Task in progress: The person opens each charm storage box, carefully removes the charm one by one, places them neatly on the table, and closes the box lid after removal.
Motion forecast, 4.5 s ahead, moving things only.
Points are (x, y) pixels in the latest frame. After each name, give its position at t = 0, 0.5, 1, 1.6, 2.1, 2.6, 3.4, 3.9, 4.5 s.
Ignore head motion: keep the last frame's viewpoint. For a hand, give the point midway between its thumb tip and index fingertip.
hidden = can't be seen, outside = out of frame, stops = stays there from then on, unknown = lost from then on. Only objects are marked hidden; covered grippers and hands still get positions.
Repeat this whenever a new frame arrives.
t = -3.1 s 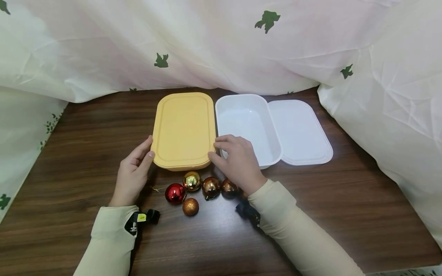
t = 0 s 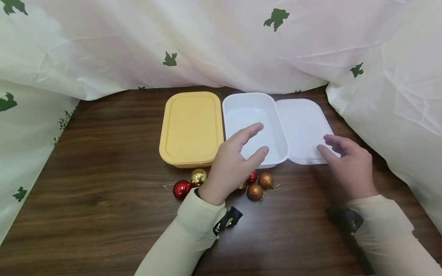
white plastic box lid: (305, 130) (305, 130) (305, 130) (305, 130) (306, 131) (309, 129) (322, 124) (330, 117) (308, 117)
left hand: (269, 136) (299, 146) (314, 161) (310, 166) (306, 163) (304, 162) (313, 161) (322, 150) (321, 140)
right hand: (328, 140) (342, 138) (344, 139) (345, 144) (343, 146) (343, 147) (358, 138) (354, 138) (320, 154)

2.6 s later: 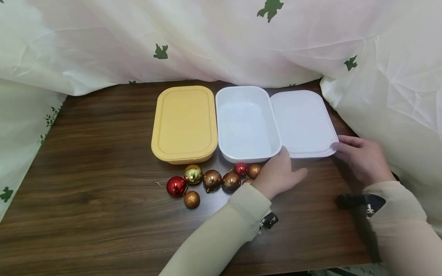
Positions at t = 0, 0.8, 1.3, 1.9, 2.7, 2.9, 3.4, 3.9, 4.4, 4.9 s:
white plastic box lid: (303, 123) (316, 118) (323, 111) (301, 111) (300, 112) (298, 111) (296, 110) (283, 112) (265, 108) (253, 112)
left hand: (299, 157) (307, 155) (316, 144) (315, 135) (297, 134) (290, 133) (285, 133) (260, 125) (240, 121) (230, 123)
right hand: (337, 141) (352, 132) (348, 132) (314, 148) (313, 146) (327, 135) (333, 134) (324, 132) (302, 128) (290, 125)

